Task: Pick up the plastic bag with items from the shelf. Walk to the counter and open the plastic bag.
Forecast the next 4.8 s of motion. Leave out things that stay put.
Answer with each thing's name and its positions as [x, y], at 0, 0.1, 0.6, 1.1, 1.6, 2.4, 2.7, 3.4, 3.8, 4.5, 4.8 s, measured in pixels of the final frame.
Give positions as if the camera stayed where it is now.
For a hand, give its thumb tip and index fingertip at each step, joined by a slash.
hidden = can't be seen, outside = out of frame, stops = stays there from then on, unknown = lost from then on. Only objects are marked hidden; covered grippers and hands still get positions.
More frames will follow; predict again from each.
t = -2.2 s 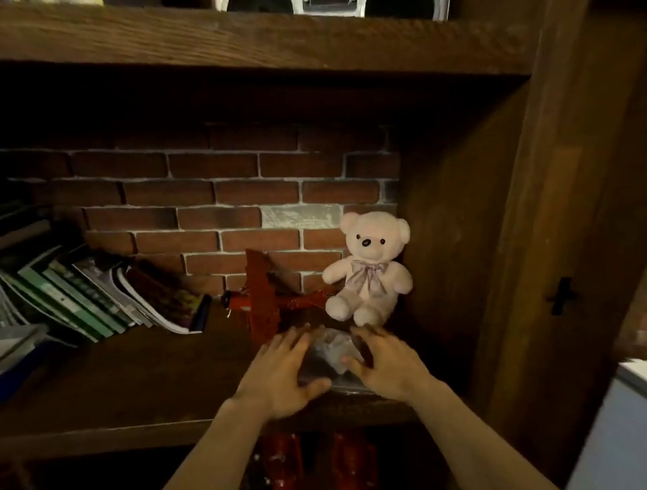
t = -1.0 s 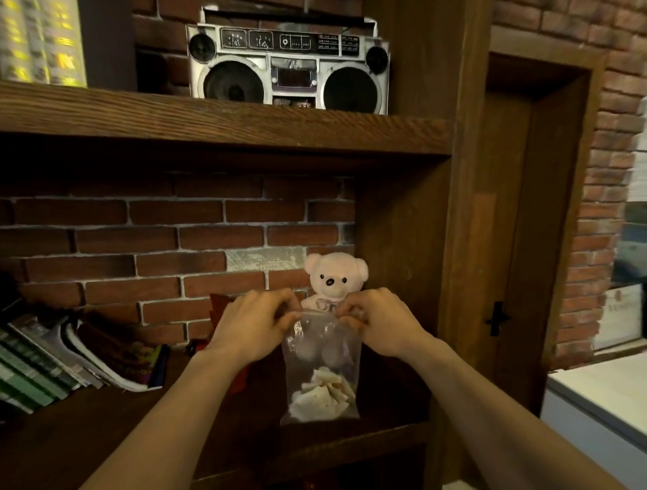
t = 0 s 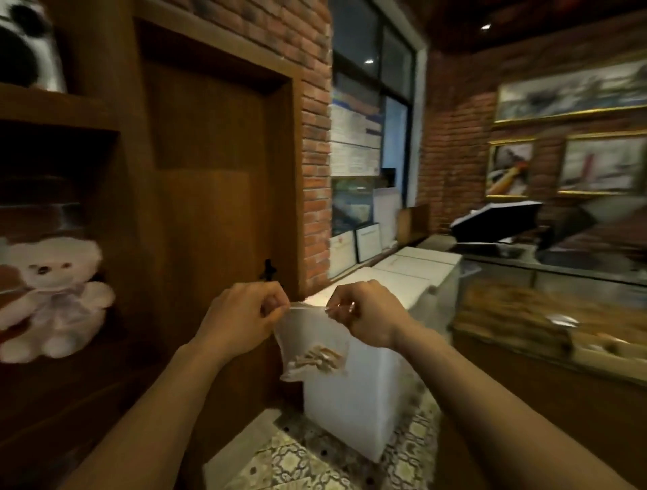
clear plastic zip bag: [311, 343] [385, 361] outside outside outside outside outside outside outside outside outside
bunch of white and orange packets: [314, 362] [388, 387] outside outside outside outside outside outside outside outside outside
left hand: [288, 306]/[289, 307] [357, 314]/[360, 313] outside outside outside outside outside outside outside outside outside
right hand: [337, 313]/[328, 313] [411, 321]/[400, 324] outside outside outside outside outside outside outside outside outside

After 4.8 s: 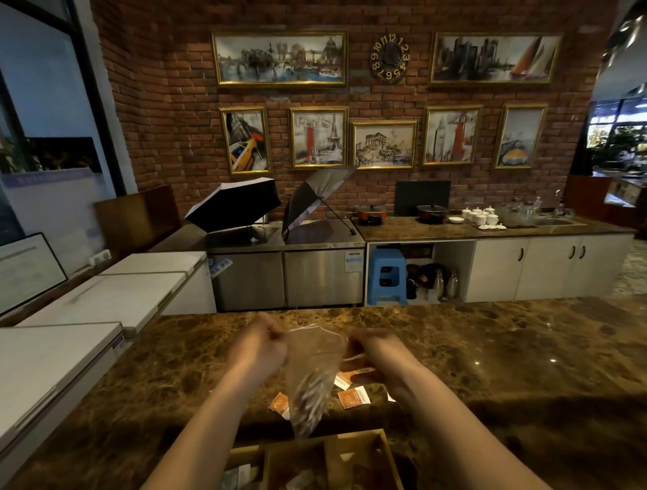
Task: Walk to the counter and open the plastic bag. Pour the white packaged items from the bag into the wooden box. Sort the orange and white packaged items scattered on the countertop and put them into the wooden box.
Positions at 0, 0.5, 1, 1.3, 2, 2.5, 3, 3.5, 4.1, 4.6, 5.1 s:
clear plastic zip bag: [312, 377] [331, 333] [310, 339] [308, 385] [307, 420] [332, 388] [368, 417] [365, 379] [395, 378] [471, 395] [507, 449]
bunch of white and orange packets: [310, 400] [346, 356] [337, 345] [342, 369] [324, 390] [350, 359] [379, 439] [346, 462] stops
left hand: [285, 335]/[283, 335] [301, 286]/[300, 287] [267, 322]/[276, 322] [273, 316]/[272, 325] [298, 389]/[300, 362] [316, 382]/[316, 359] [349, 406]/[351, 395] [345, 396]/[346, 372] [360, 372]/[358, 355] [463, 388]/[437, 350] [475, 436]/[466, 403]
right hand: [351, 333]/[340, 347] [348, 373]/[329, 381] [350, 362]/[337, 359] [351, 372]/[349, 361] [332, 391]/[324, 370] [356, 357]/[348, 344] [388, 382]/[374, 363] [390, 345]/[380, 335] [448, 347]/[449, 336] [536, 389]/[545, 385] [572, 459]/[580, 448]

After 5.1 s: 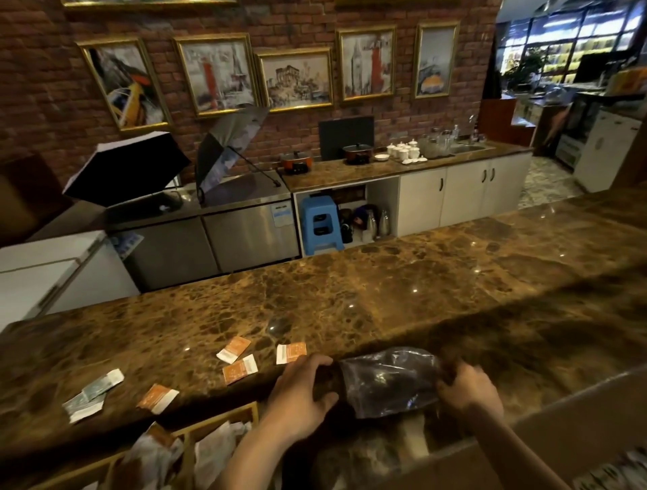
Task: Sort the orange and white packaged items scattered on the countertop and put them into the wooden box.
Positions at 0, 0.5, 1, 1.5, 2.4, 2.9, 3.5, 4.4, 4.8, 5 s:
bunch of white and orange packets: [187, 457] [187, 457] [153, 484] [163, 488] [174, 478] [175, 479] [185, 474] [193, 473] stops
left hand: [339, 390]/[333, 357] [199, 398]/[199, 372] [139, 470]/[147, 422] [135, 482]/[143, 449] [137, 474]/[147, 447] [148, 459]/[154, 432] [151, 463]/[158, 442] outside/[133, 482] outside/[128, 477] outside/[129, 489]
right hand: [436, 383]/[446, 370] [336, 364]/[336, 351] [195, 440]/[198, 419] [207, 466]/[202, 434] [200, 442]/[197, 428] [196, 442]/[196, 431] [205, 475]/[202, 443] [214, 442]/[206, 433] [198, 456]/[194, 441] [201, 464]/[192, 448]

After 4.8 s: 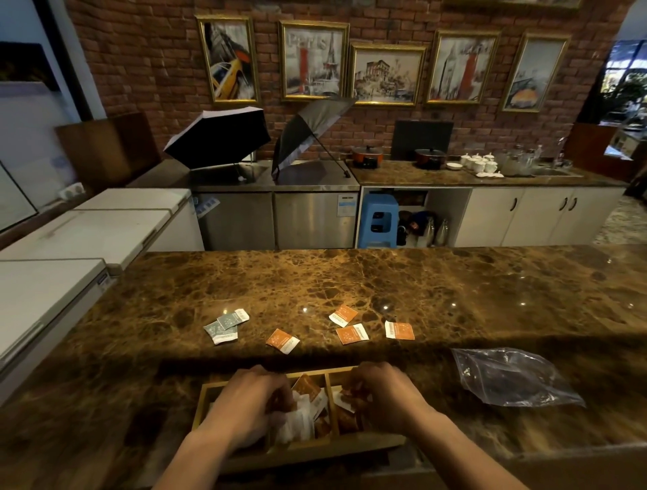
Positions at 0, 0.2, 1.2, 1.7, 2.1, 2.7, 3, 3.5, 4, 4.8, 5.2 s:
orange and white packet: [283, 341] [283, 341] [283, 341] [284, 339] [285, 348] [276, 348] [272, 347] [334, 323] [345, 317] [308, 327] [291, 385]
orange and white packet: [399, 330] [399, 330] [399, 330] [395, 328] [392, 332] [358, 332] [349, 341] [387, 345] [394, 351] [380, 337] [358, 378]
orange and white packet: [352, 333] [352, 333] [352, 333] [352, 333] [352, 333] [347, 335] [346, 333] [392, 348] [396, 353] [383, 341] [362, 385]
orange and white packet: [343, 316] [343, 316] [343, 316] [343, 316] [343, 316] [343, 316] [343, 316] [343, 316] [351, 312] [317, 306] [300, 361]
left hand: [291, 414]/[294, 395] [292, 424]/[292, 406] [298, 415]/[296, 398] [285, 335]/[288, 323] [288, 340]/[301, 324] [283, 350]/[284, 330] [281, 349]/[275, 328] [336, 309]/[338, 306] [356, 311]/[345, 295] [323, 314]/[317, 293] [308, 373]/[300, 347]
right hand: [348, 395]/[342, 382] [348, 401]/[340, 387] [346, 399]/[340, 391] [392, 340]/[391, 335] [387, 321]/[380, 313] [357, 324]/[359, 319] [349, 327]/[346, 325] [385, 338]/[384, 329] [393, 337]/[391, 331] [377, 326]/[379, 315] [351, 370]/[349, 359]

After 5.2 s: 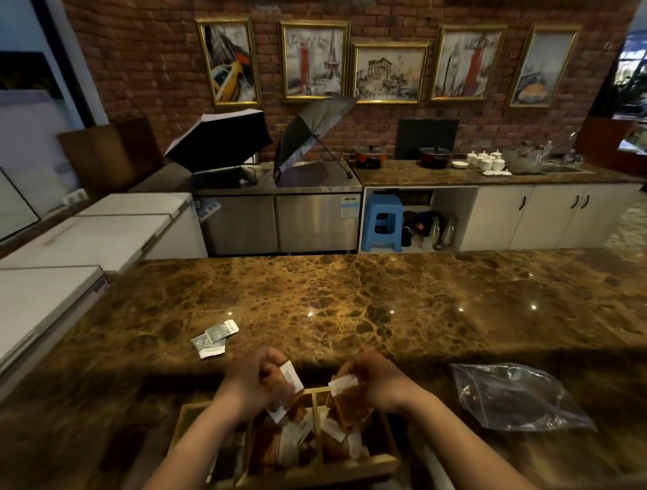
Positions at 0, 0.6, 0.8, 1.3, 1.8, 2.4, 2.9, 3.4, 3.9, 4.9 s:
orange and white packet: [277, 404] [292, 424] [293, 429] hidden hidden hidden hidden hidden hidden hidden
orange and white packet: [348, 397] [342, 417] [333, 424] hidden hidden hidden hidden hidden hidden hidden
orange and white packet: [351, 406] [345, 422] [337, 429] hidden hidden hidden hidden hidden hidden hidden
orange and white packet: [285, 380] [296, 420] [299, 425] hidden hidden hidden hidden hidden hidden hidden
green and white packet: [221, 330] [221, 330] [221, 330] [221, 330] [226, 333] [217, 350] [216, 358] [173, 366] [200, 372] [233, 447]
green and white packet: [208, 347] [208, 347] [208, 347] [208, 347] [208, 347] [236, 353] [233, 345] [215, 362] [241, 347] [228, 411]
left hand: [292, 394]/[285, 366] [295, 441]/[297, 417] [294, 443]/[298, 418] [227, 352]/[226, 347] [224, 354]/[223, 328] [208, 352]/[213, 329] [208, 359]/[203, 344] [158, 359]/[156, 353] [174, 364]/[175, 352] [205, 416]/[207, 396]
right hand: [338, 391]/[337, 378] [333, 405]/[328, 391] [334, 413]/[332, 409] [293, 363]/[294, 355] [287, 354]/[284, 350] [230, 343]/[234, 334] [227, 341]/[233, 335] [214, 356]/[208, 349] [238, 350]/[242, 326] [235, 398]/[225, 382]

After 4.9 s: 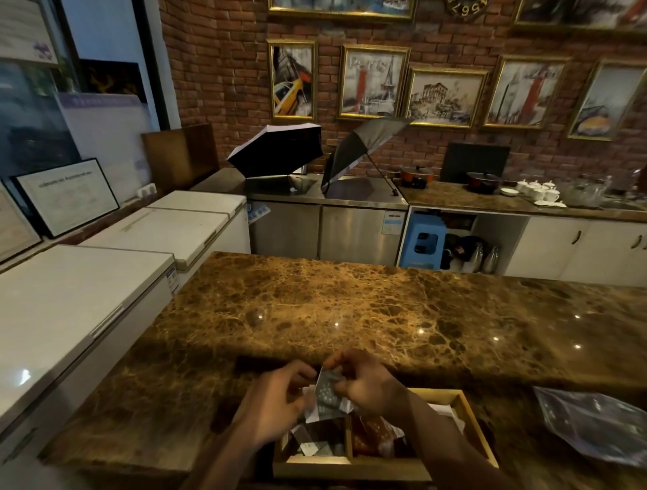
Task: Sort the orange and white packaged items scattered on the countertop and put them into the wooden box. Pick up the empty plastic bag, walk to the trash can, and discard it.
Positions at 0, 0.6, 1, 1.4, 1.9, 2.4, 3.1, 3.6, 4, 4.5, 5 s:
clear plastic zip bag: [598, 424] [598, 424] [598, 424] [598, 424] [598, 424] [599, 434] [606, 382] outside outside [557, 240] [285, 235]
green and white packet: [330, 396] [314, 427] [335, 425] hidden hidden hidden hidden hidden hidden hidden hidden
left hand: [319, 395]/[319, 377] [309, 410]/[310, 385] [340, 389]/[335, 354] [437, 365]/[410, 322] [593, 395]/[552, 338] [619, 472]/[593, 393] [615, 401]/[601, 347] [646, 282]/[643, 236] outside [561, 254]/[556, 207] [272, 272]/[251, 203]
right hand: [338, 385]/[329, 369] [326, 393]/[315, 377] [382, 385]/[374, 369] [476, 373]/[473, 335] [637, 402]/[644, 358] outside outside outside outside [640, 258]/[626, 244] [348, 248]/[340, 236]

